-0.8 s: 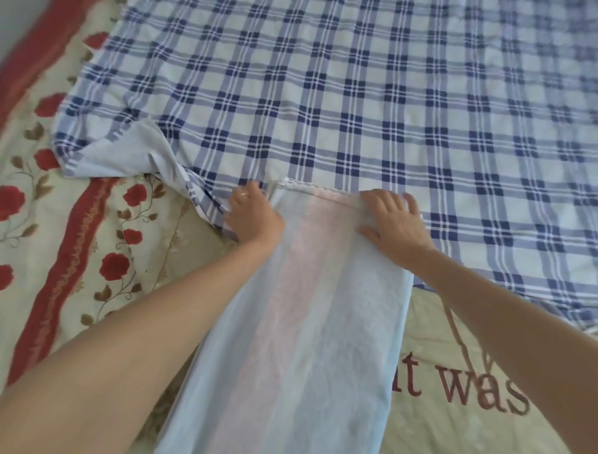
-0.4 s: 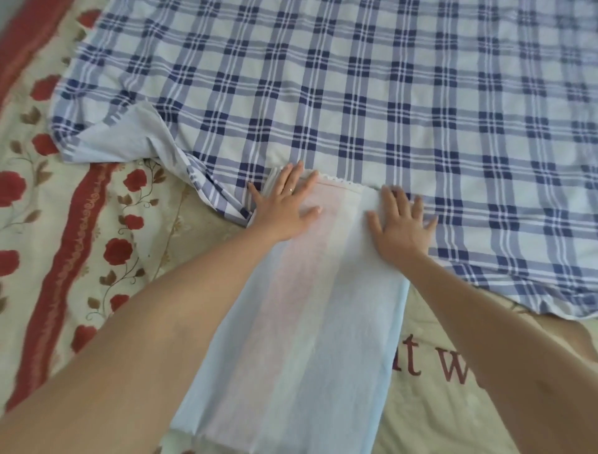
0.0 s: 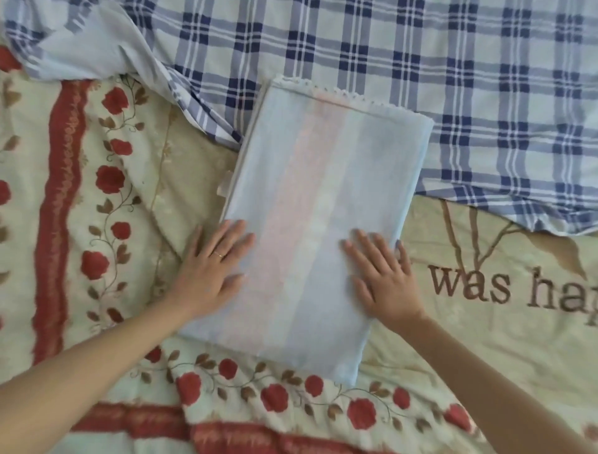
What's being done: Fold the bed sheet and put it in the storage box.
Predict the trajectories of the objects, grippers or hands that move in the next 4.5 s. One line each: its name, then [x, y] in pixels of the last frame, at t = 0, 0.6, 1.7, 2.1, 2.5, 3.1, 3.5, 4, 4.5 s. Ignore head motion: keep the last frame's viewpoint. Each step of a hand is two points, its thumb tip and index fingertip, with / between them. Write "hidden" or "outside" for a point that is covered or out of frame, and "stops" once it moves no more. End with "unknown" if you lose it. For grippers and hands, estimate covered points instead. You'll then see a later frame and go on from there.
pale blue striped bed sheet: [313, 225] [307, 231] [324, 259] [299, 307] [289, 298] [287, 300] [276, 337] [275, 439] outside
left hand: [241, 275]/[254, 235] [203, 224]/[260, 222] [251, 275]/[238, 282] [242, 283]/[215, 268] [226, 233]/[217, 231] [306, 271]/[295, 222] [248, 331]/[202, 321] [280, 377]/[272, 351] outside
right hand: [357, 276]/[348, 243] [363, 301]/[332, 278] [389, 264]/[403, 251] [361, 272]/[395, 241] [358, 211]/[377, 215] [315, 254]/[316, 217] [296, 247]/[314, 208] [323, 338]/[346, 316] outside

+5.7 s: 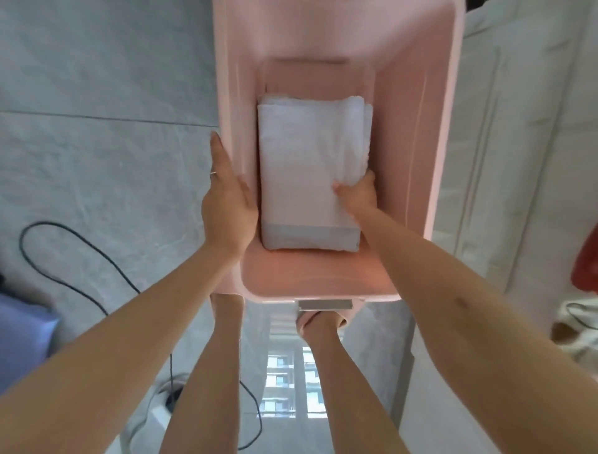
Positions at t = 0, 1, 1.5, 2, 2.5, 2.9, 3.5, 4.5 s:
pale blue striped bed sheet: [311, 173] [357, 164] [357, 164] hidden hidden hidden hidden hidden
white plastic storage box lid: [509, 150] [498, 149] [533, 98] [345, 146] [337, 146] [335, 142] [331, 140] [329, 143]
left hand: [238, 176]/[208, 132] [407, 216]/[388, 218] [481, 138]/[483, 172] [237, 164]/[221, 156] [253, 195]/[226, 168] [256, 195]/[232, 175] [247, 189]/[221, 168] [244, 188]/[219, 165]
right hand: [334, 185]/[364, 171] [522, 210]/[519, 174] [413, 250]/[475, 193] [411, 222]/[458, 208] [390, 235]/[443, 210] [362, 33]/outside outside [337, 103]/[314, 94]

